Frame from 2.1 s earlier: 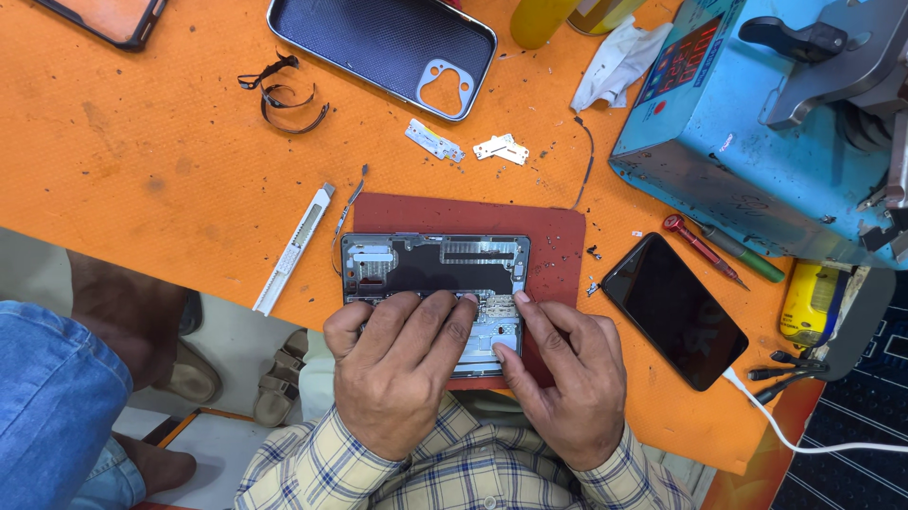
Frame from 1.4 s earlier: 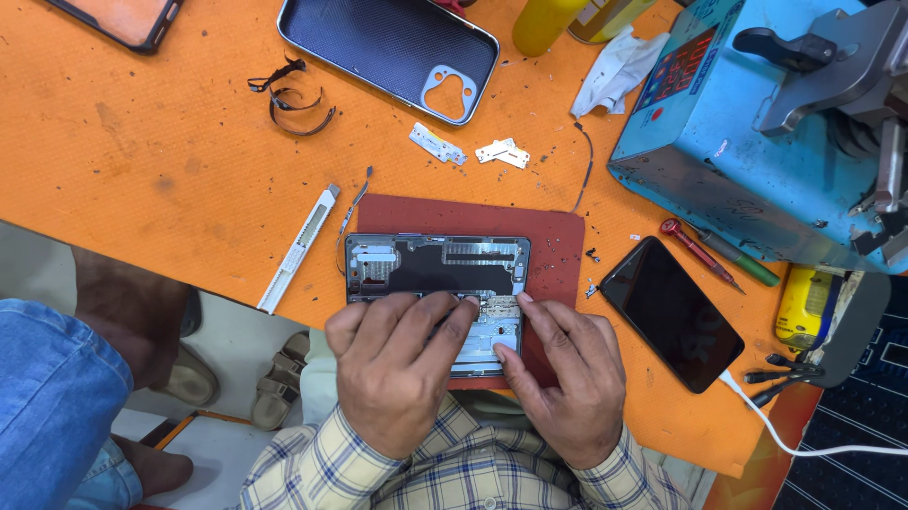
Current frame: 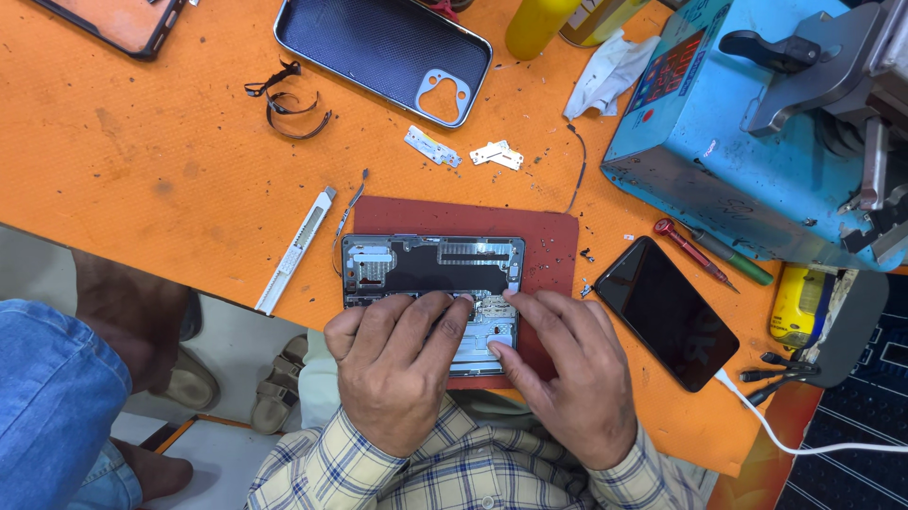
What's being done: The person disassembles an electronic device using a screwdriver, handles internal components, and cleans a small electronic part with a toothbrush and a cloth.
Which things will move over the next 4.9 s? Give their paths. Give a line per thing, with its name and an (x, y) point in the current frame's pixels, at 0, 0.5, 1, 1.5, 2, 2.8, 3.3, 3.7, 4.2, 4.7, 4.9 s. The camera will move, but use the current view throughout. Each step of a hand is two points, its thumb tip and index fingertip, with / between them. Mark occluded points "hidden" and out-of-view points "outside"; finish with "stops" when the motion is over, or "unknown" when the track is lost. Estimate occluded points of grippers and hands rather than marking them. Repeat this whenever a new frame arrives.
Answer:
opened foldable phone frame: (431, 288) (436, 300) (437, 302) (437, 301) (438, 306) (452, 299) (453, 299) (454, 301) (453, 301) (460, 306) (460, 305)
dark grey precision screwdriver: hidden (395, 326) (310, 322) (329, 314) (254, 217) (225, 230) stops
left hand: (453, 337)/(461, 295) (431, 335)/(438, 300) (324, 321)/(308, 300) (341, 319)/(323, 296) (247, 233)/(235, 206) (466, 308)/(465, 228) (466, 311)/(470, 234) (467, 309)/(469, 232) (470, 309)/(469, 229) (471, 358)/(469, 255) (471, 359)/(469, 256)
right hand: (495, 350)/(514, 294) (495, 346)/(506, 290) (496, 345)/(499, 295) (494, 343)/(499, 283) (499, 387)/(511, 325) (498, 374)/(503, 340) (495, 380)/(503, 339) (498, 378)/(501, 343) (494, 386)/(502, 340) (512, 312)/(514, 289) (507, 306)/(515, 290)

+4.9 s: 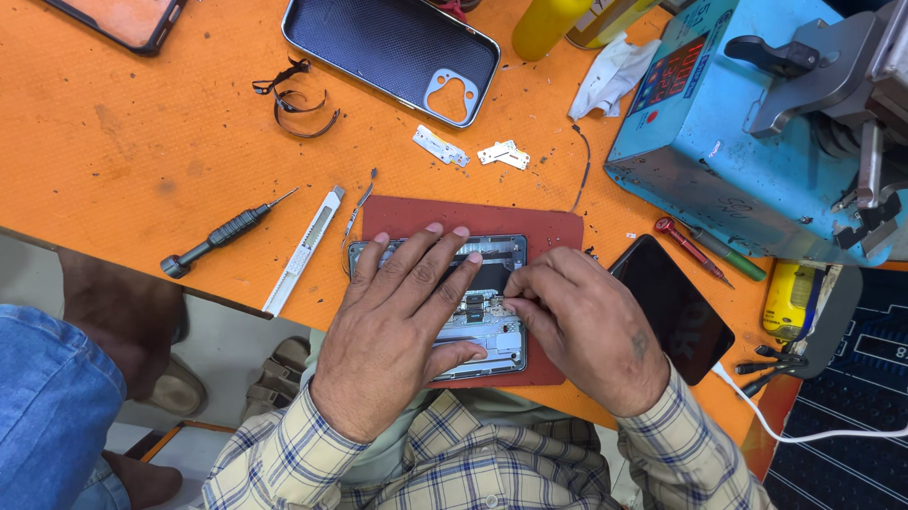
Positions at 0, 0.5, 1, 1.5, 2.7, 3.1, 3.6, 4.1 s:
opened foldable phone frame: (465, 307) (463, 306) (465, 307) (464, 308) (465, 308) (464, 309) (467, 315) (428, 314)
left hand: (476, 360)/(475, 258) (477, 358)/(472, 257) (476, 361)/(473, 260) (479, 362)/(474, 261) (479, 363)/(474, 260) (475, 365)/(474, 262) (482, 362)/(483, 265) (269, 311)/(248, 291)
right hand: (511, 308)/(519, 291) (510, 312)/(514, 291) (519, 307)/(524, 287) (520, 300)/(524, 287) (526, 304)/(527, 289) (522, 308)/(508, 288) (519, 298)/(514, 268) (534, 364)/(543, 346)

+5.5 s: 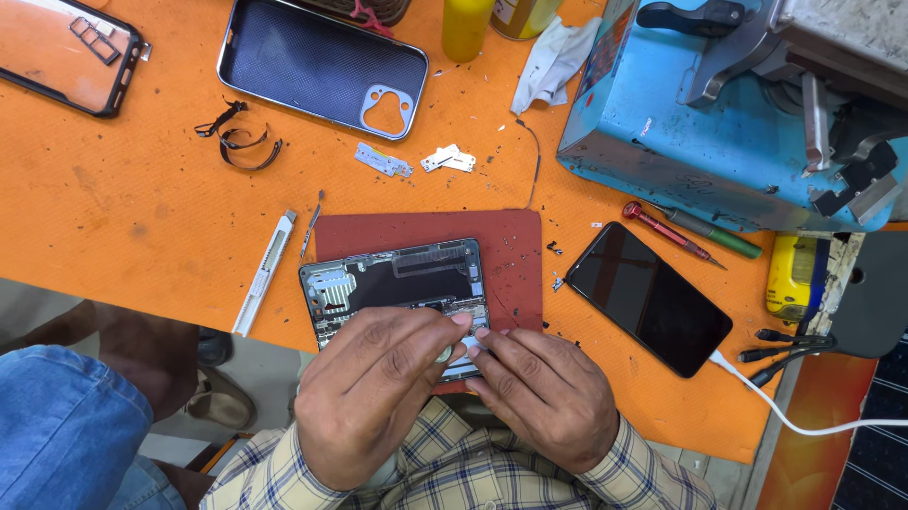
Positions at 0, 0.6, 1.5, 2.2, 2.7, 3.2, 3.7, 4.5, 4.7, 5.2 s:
opened foldable phone frame: (397, 295) (397, 285) (392, 286) (389, 283) (390, 278) (414, 305) (400, 323) (391, 310) stops
dark grey precision screwdriver: (444, 353) hidden hidden hidden hidden (427, 318) (360, 313) (375, 341) hidden hidden
left hand: (450, 355)/(453, 316) (457, 375)/(483, 296) (490, 345)/(496, 316) (480, 370)/(511, 320) (480, 366)/(492, 319) (467, 332)/(433, 290) (406, 324)/(361, 291) (400, 362)/(407, 318) (413, 355)/(421, 310) (420, 353)/(427, 308)
right hand: (474, 381)/(478, 348) (474, 380)/(478, 349) (482, 384)/(487, 359) (476, 384)/(488, 359) (477, 382)/(487, 358) (492, 361)/(504, 342) (538, 280)/(541, 263) (487, 356)/(498, 329) (471, 363)/(478, 336) (473, 364)/(482, 338)

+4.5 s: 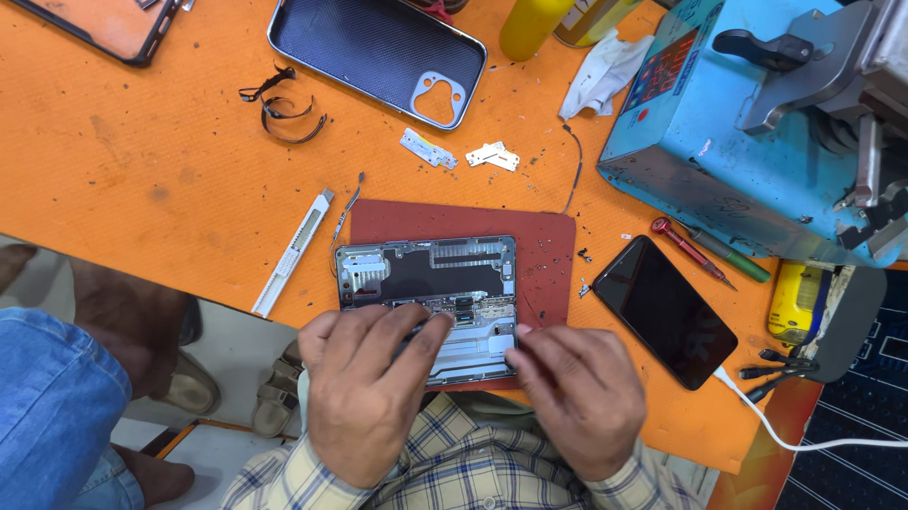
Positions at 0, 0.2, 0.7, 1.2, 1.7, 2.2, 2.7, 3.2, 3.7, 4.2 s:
opened foldable phone frame: (428, 303) (424, 296) (428, 295) (432, 297) (424, 311) (416, 313) (411, 319) (412, 315) (410, 318) (403, 318)
small silver metal hinge part: (495, 307) (495, 307) (495, 307) (495, 307) (493, 309) (491, 310) (491, 310) (479, 322) (484, 315) (525, 312)
left hand: (428, 357)/(443, 312) (443, 350)/(455, 304) (450, 348)/(460, 303) (446, 356)/(460, 315) (450, 383)/(464, 339) (453, 379)/(464, 340) (448, 382)/(459, 340) (451, 380)/(462, 338) (448, 384)/(461, 338) (442, 380)/(461, 337)
right hand: (512, 354)/(528, 328) (493, 360)/(505, 334) (494, 362)/(507, 335) (514, 319)/(520, 296) (515, 310)/(517, 296) (510, 311)/(514, 291) (508, 309)/(501, 288) (488, 346)/(493, 314) (495, 315)/(492, 296) (535, 316)/(533, 264)

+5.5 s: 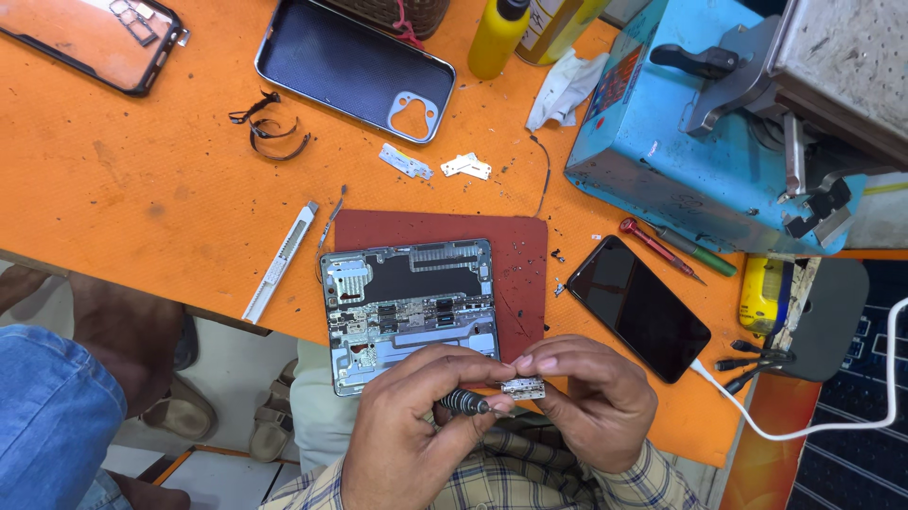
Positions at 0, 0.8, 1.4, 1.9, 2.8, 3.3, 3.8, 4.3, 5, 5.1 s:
dark grey precision screwdriver: (463, 402) (304, 250) (227, 243) stops
small silver metal hinge part: (522, 387) (560, 343) (547, 314) (518, 328) (525, 332) (527, 332) (518, 331) (523, 330) (526, 343) (526, 343)
pink and white toothbrush: hidden hidden hidden hidden hidden hidden (185, 164) (248, 187) (304, 187) (305, 191)
white cloth: (565, 88) (565, 88) (565, 88) (565, 88) (565, 88) (565, 88) (565, 88) (565, 88) (592, 72) (592, 67)
left hand: (506, 408)/(505, 370) (312, 258)/(294, 238) outside (451, 222)/(395, 175) (427, 219)/(362, 181) (235, 112)/(97, 53) (67, 152)/outside (121, 183)/(62, 151) (242, 216)/(181, 200) (246, 224)/(187, 209)
right hand: (529, 394)/(543, 366) (565, 348)/(575, 336) (552, 316)/(566, 302) (531, 331)/(541, 319) (539, 338)/(544, 329) (539, 337)/(549, 324) (532, 338)/(539, 326) (532, 342)/(532, 326) (555, 126)/(571, 115) (557, 117)/(571, 114)

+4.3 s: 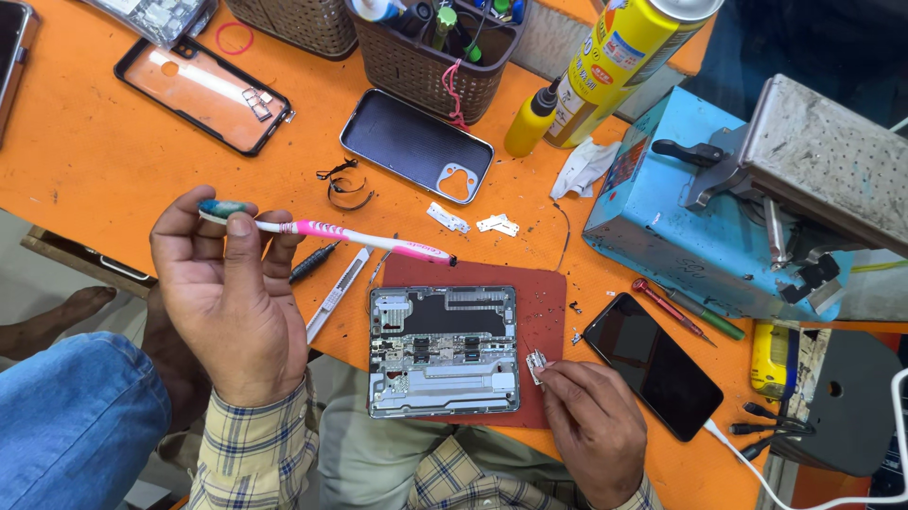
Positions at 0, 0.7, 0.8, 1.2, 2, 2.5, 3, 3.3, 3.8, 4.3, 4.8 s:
pink and white toothbrush: (324, 231) (368, 231) (368, 234) (388, 241) (463, 330) (480, 328) (496, 332) (476, 342) (497, 382) (363, 326) (298, 398)
white cloth: (583, 167) (597, 157) (596, 153) (554, 197) (577, 295) (590, 307) (606, 314) (625, 278) (619, 335) (550, 142) (539, 151)
left hand: (240, 221)/(204, 197) (320, 250)/(279, 235) (321, 257)/(281, 243) (335, 264)/(304, 250) (398, 329)/(409, 308) (462, 346)/(444, 320) (476, 354)/(466, 329) (447, 352)/(447, 343) (463, 381)/(470, 383) (344, 341)/(291, 332) (302, 394)/(282, 374)
right hand: (545, 384)/(545, 368) (566, 198)/(579, 189) (568, 192)/(580, 190) (575, 212)/(583, 195) (575, 325)/(595, 294) (595, 270)/(612, 292) (632, 274)/(607, 292) (667, 289)/(643, 271) (629, 356)/(628, 335) (548, 190)/(541, 155) (544, 343)/(551, 299)

